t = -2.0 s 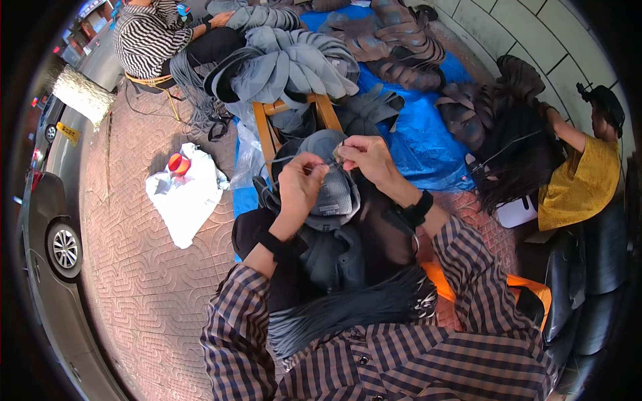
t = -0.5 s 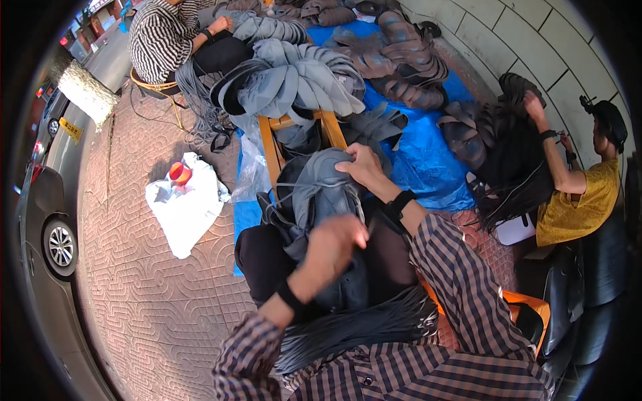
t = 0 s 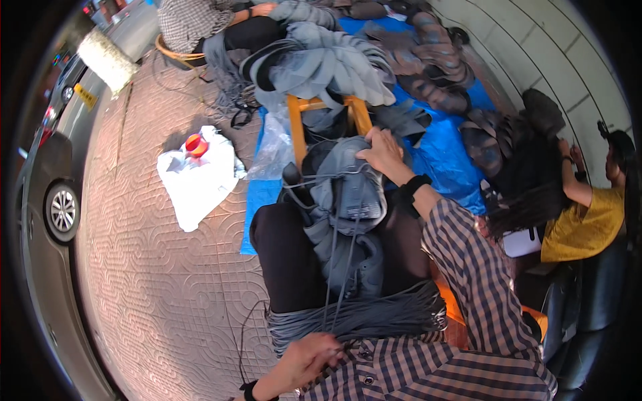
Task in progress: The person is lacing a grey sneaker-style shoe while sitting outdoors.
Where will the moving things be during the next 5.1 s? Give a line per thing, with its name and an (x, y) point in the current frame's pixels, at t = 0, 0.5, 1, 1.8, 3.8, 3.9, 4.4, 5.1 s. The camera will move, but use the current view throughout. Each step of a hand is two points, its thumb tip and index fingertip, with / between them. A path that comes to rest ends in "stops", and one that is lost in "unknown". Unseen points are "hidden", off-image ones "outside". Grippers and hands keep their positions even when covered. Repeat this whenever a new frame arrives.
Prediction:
grey shoelace: (339, 251) (358, 255) (340, 248) (330, 259) (348, 234) (346, 233) (332, 284) (337, 271)
left hand: (332, 353)/(341, 354) (361, 321)/(369, 325) (334, 321)/(343, 329) outside (341, 241)/(348, 243) (339, 237)/(346, 238) outside/(305, 398) outside
right hand: (362, 149)/(370, 133) (333, 136)/(334, 141) (376, 141)/(378, 143) (371, 146)/(379, 141) (351, 170)/(335, 162) (346, 175)/(334, 167) (344, 169)/(346, 170) (363, 172)/(355, 154)

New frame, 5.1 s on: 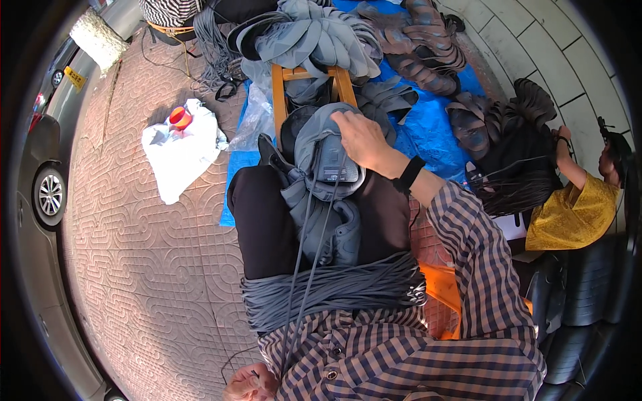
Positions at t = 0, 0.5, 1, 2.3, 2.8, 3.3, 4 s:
grey shoelace: (313, 236) (315, 231) (315, 232) (315, 238) (274, 207) (312, 178) (324, 167)
left hand: (265, 376)/(270, 378) (271, 385)/(274, 377) (270, 375)/(276, 368) (258, 387)/(266, 375) (86, 343)/(98, 351) (298, 144)/(297, 147) (329, 138)/(332, 126)
right hand: (344, 136)/(336, 117) (332, 124)/(327, 108) (323, 136)/(310, 124) (332, 98)/(333, 77) (354, 150)/(361, 126) (358, 143)/(357, 124) (352, 141)/(350, 119)

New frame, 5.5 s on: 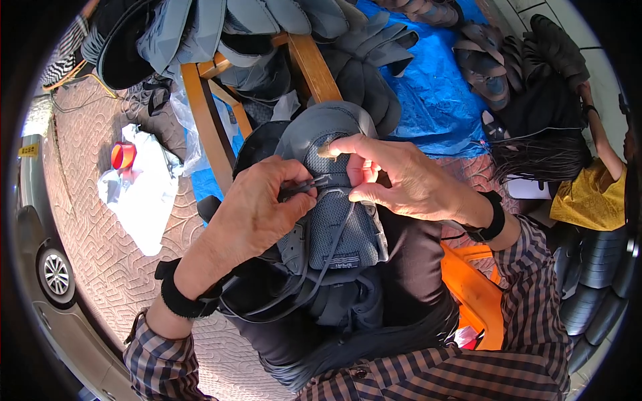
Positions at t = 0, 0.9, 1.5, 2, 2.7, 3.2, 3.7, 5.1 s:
grey sneaker upper: (329, 192) (330, 190) (327, 194) (323, 195) (322, 188) (319, 182) (319, 193) (322, 204)
grey shoelace: (323, 256) (314, 231) (307, 233) (351, 301) (346, 360) outside outside (330, 250)
left hand: (309, 195)/(304, 190) (286, 200)/(284, 189) (284, 200)/(281, 184) outside outside unknown
right hand: (352, 197)/(331, 154) (357, 196)/(335, 150) (355, 190)/(335, 151) (354, 178)/(336, 141) (336, 153)/(338, 100) (348, 147)/(349, 100) (349, 154)/(339, 111) (361, 188)/(339, 138)

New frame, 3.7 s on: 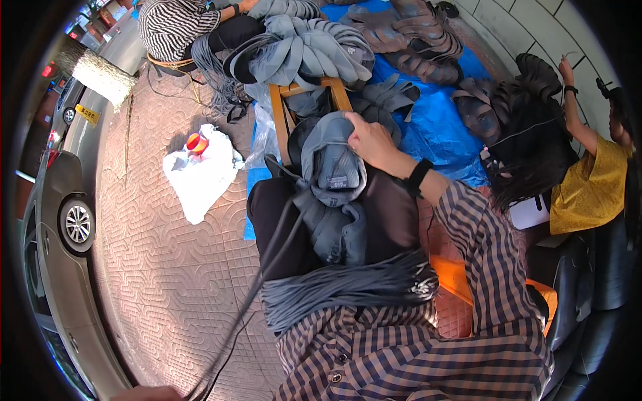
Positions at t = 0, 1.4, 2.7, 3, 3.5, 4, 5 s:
grey shoelace: (286, 236) (333, 192) (335, 202) (335, 203) (323, 198) (318, 187) (334, 186)
left hand: outside (327, 232)/(335, 238) (328, 254)/(334, 257) (338, 271)/(342, 271) (312, 228)/(319, 230) (316, 224)/(325, 228) (335, 241)/(338, 236)
right hand: (353, 140)/(349, 117) (355, 152)/(348, 130) (363, 151)/(365, 142) (357, 145)/(355, 135) (342, 153)/(320, 138) (337, 147)/(322, 125) (331, 144)/(332, 129)

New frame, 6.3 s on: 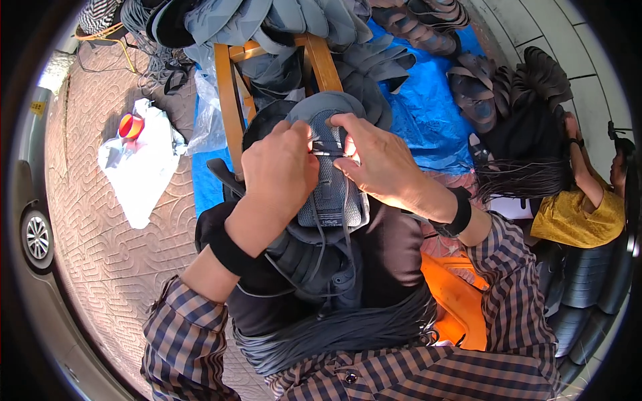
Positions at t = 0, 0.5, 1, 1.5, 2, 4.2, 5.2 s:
grey sneaker upper: (329, 168) (324, 164) (326, 163) (325, 166) (323, 163) (316, 163) (323, 166)
grey shoelace: (326, 229) (325, 226) (326, 224) (323, 224) (326, 217) (251, 238) (324, 162)
left hand: (307, 156)/(303, 142) (291, 156)/(292, 144) (298, 151)/(293, 142) (305, 162)/(308, 153) (286, 169)/(299, 186) unknown
right hand: (344, 161)/(340, 127) (355, 149)/(353, 123) (356, 151)/(348, 123) (350, 161)/(327, 127) (347, 165)/(330, 131) (412, 87)/(399, 93) (356, 176)/(364, 168)

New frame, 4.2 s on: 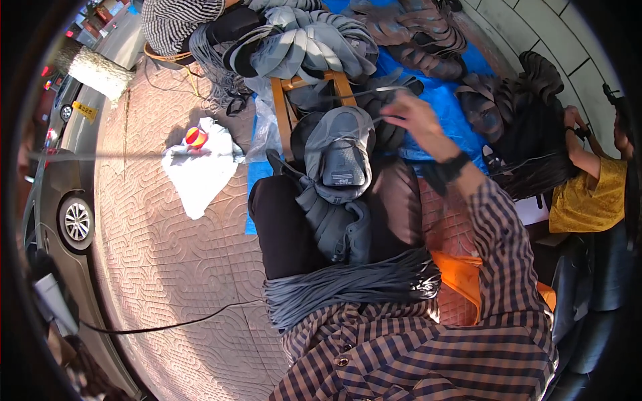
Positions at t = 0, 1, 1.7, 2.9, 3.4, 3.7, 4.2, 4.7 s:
grey shoelace: (291, 122) (343, 149) (344, 150) (327, 150) (306, 159) (318, 152) (327, 137) (339, 143)
left hand: (32, 211)/(38, 193) (319, 155)/(317, 152) (310, 150)/(309, 148) (316, 171)/(324, 168) (357, 165)/(362, 156) (327, 163)/(328, 163) (317, 144)/(318, 143) (330, 157)/(324, 145)
right hand: (398, 97)/(391, 103) (365, 159)/(372, 156) (382, 162)/(377, 150) (370, 149)/(369, 150) (365, 150)/(368, 151) (358, 139)/(363, 135) (338, 140)/(341, 136) (354, 145)/(363, 137)

